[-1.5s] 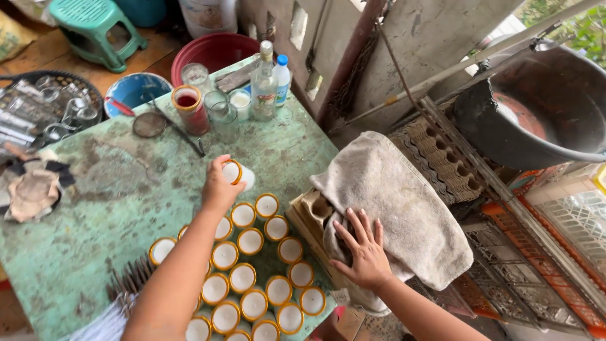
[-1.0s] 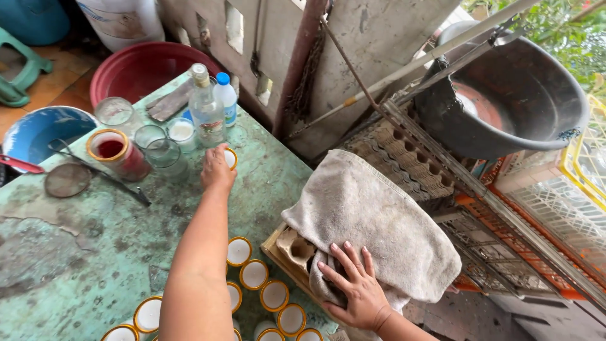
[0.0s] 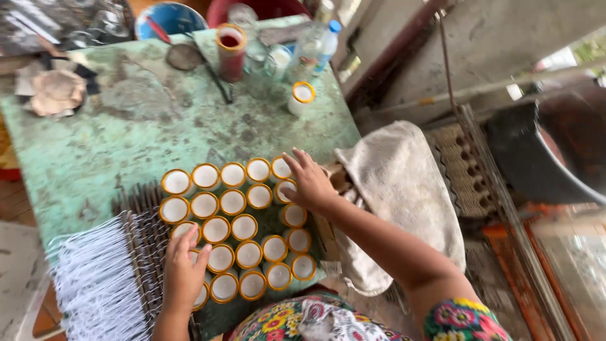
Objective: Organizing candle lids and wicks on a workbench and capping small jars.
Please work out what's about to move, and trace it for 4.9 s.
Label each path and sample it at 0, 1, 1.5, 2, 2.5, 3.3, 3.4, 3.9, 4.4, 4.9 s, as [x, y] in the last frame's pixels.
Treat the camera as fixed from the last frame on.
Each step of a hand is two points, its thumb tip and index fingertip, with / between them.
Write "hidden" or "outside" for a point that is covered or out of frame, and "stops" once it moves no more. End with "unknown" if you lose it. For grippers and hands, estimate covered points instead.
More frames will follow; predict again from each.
white candle jar with gold rim: [281, 168] [297, 131] [312, 112] stops
white candle jar with gold rim: [285, 191] [285, 191] [285, 191] [285, 191] [294, 188] [319, 133] [321, 132] stops
white candle jar with gold rim: [258, 170] [258, 170] [258, 170] [258, 170] [258, 170] [258, 170] [258, 170] [258, 170] [276, 138] [288, 98]
left hand: [208, 248]/[195, 226] [186, 281]/[166, 266] [203, 280]/[180, 266] [234, 250]/[221, 232] [285, 200]/[300, 184] [319, 149]/[315, 131] [320, 148]/[316, 131] [287, 138]/[282, 129] [276, 154]/[273, 131] [288, 112]/[284, 91]
right hand: [285, 189]/[285, 157] [290, 144]/[303, 124] [306, 121]/[320, 106] [296, 120]/[321, 102] [321, 163]/[326, 163] [355, 127]/[363, 113] [356, 126]/[362, 112] [354, 125]/[357, 114] [353, 126]/[353, 117] [353, 128]/[352, 119]

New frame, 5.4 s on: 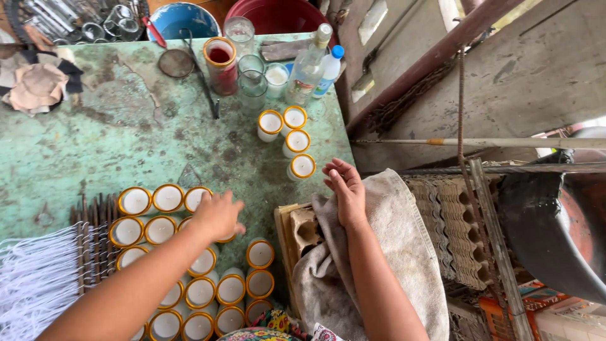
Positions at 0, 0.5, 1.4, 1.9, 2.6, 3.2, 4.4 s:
white candle jar with gold rim: [225, 230] [260, 169] [271, 148] stops
white candle jar with gold rim: [197, 199] [197, 199] [197, 199] [197, 199] [238, 187] [268, 178] [276, 170]
left hand: [243, 227]/[240, 204] [261, 183]/[260, 159] [280, 162]/[268, 135] [281, 163]/[258, 132] [225, 192]/[226, 172] [270, 192]/[270, 168] [223, 282]/[223, 266]
right hand: [332, 171]/[334, 159] [333, 171]/[335, 159] [331, 172]/[333, 160] [331, 171]/[332, 159] [330, 168]/[333, 156] [331, 167]/[334, 156] [274, 260]/[249, 249]

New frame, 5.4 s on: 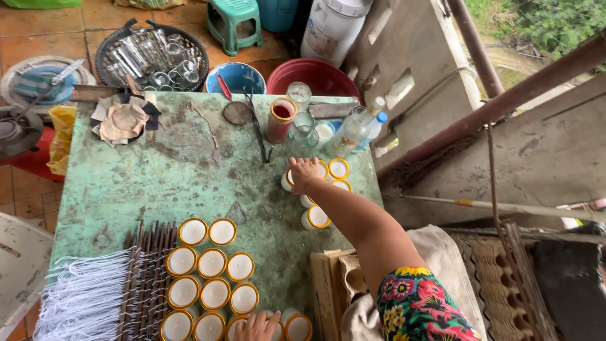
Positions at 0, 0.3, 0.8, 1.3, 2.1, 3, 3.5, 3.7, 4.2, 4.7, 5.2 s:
white candle jar with gold rim: [269, 331] [269, 331] [265, 327] [279, 301] [295, 194] stops
white candle jar with gold rim: [298, 328] [298, 328] [298, 328] [298, 328] [298, 328] [299, 301] [299, 223] stops
white candle jar with gold rim: outside outside outside outside outside outside outside outside outside [295, 297] [268, 176]
left hand: [270, 316]/[279, 310] [275, 318]/[277, 310] [274, 338]/[281, 313] [284, 315]/[283, 289] [302, 205]/[295, 186] [287, 307]/[303, 286] [301, 239]/[296, 212] [297, 243]/[290, 213] outside [293, 312]/[301, 275] [273, 188]/[270, 164]
right hand: [292, 192]/[293, 166] [290, 188]/[289, 163] [309, 216]/[305, 190] [355, 251]/[363, 234] [362, 249]/[368, 237] [356, 251]/[364, 238] stops

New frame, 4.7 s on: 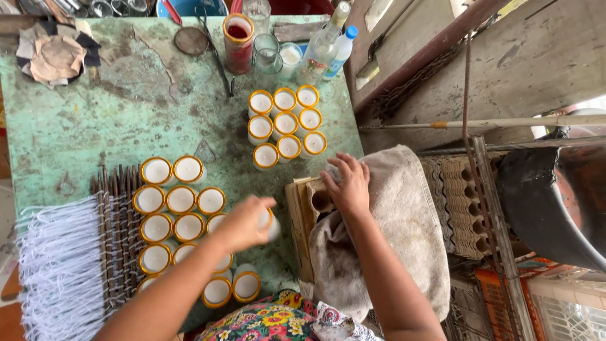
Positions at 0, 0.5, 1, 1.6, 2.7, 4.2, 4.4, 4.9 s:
white candle jar with gold rim: [265, 222] [232, 109] [236, 103] stops
white candle jar with gold rim: [211, 201] [211, 201] [211, 201] [211, 201] [215, 201] [236, 129] stops
white candle jar with gold rim: [217, 224] [217, 224] [217, 224] [217, 224] [217, 224] [220, 224] [220, 222] [245, 155]
left hand: [264, 234]/[271, 202] [240, 122]/[233, 95] [224, 116]/[223, 87] [211, 203]/[227, 196] [209, 216]/[224, 186] [240, 231]/[234, 209] [236, 227]/[235, 200] [255, 168]/[241, 145]
right hand: [321, 174]/[329, 161] [321, 172]/[329, 159] [320, 171]/[327, 158] [276, 201]/[273, 186] [222, 216]/[227, 200] [284, 172]/[277, 168] [283, 173]/[277, 169] [279, 176]/[275, 170]

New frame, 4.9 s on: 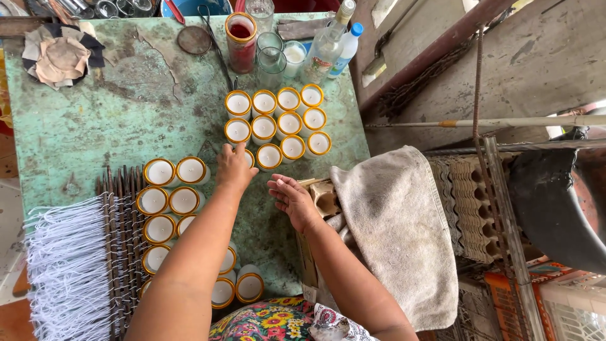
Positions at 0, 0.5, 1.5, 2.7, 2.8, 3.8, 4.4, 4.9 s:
white candle jar with gold rim: [191, 170] [191, 170] [210, 104] stops
white candle jar with gold rim: [184, 201] [184, 201] [184, 201] [184, 201] [184, 201] [211, 163] [206, 163] [206, 163]
white candle jar with gold rim: [152, 201] [152, 201] [152, 201] [152, 201] [152, 201] [152, 201] [156, 200] [177, 114]
left hand: [255, 171]/[240, 148] [235, 175]/[213, 153] [214, 115]/[205, 85] [206, 153]/[185, 131] [197, 170]/[184, 154] [202, 153]/[192, 159] [179, 207]/[154, 184] [184, 126]/[179, 100]
right hand: [278, 181]/[274, 174] [275, 184]/[272, 178] [271, 186]/[266, 181] [271, 184]/[268, 176] [271, 184]/[267, 177] [271, 184]/[270, 177] [275, 199]/[276, 178] [280, 204]/[283, 192]

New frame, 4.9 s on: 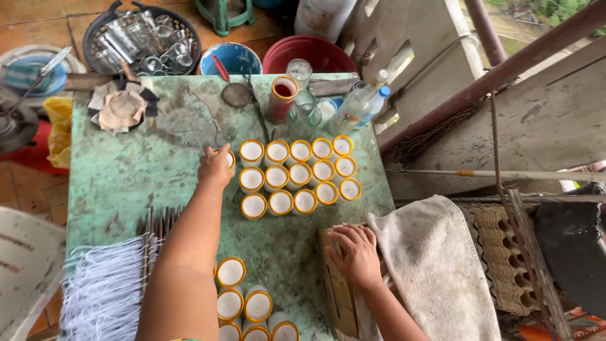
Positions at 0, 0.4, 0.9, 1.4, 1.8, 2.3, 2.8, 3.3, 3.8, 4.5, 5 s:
white candle jar with gold rim: [230, 272] [230, 272] [230, 272] [230, 272] [230, 272] [230, 272] [228, 230] [220, 183] [219, 177] stops
white candle jar with gold rim: [203, 270] [203, 270] [203, 270] [203, 270] [203, 270] [203, 270] [203, 270] [203, 270] [203, 270] [220, 208] [221, 207]
left hand: [230, 170]/[227, 146] [229, 174]/[222, 148] [244, 225]/[235, 208] [232, 160]/[223, 137] [230, 164]/[230, 142] [233, 221]/[228, 205] [236, 239]/[226, 214] [227, 189]/[197, 174] [210, 209]/[195, 196] [228, 221]/[214, 200] [200, 262]/[198, 246]
right hand: [327, 247]/[330, 236] [326, 247]/[329, 235] [323, 250]/[327, 237] [320, 249]/[324, 237] [320, 249]/[324, 237] [319, 250]/[324, 237] [318, 251]/[322, 237] [318, 250]/[322, 237] [316, 251]/[321, 237] [317, 251]/[321, 238] [302, 273]/[299, 265]

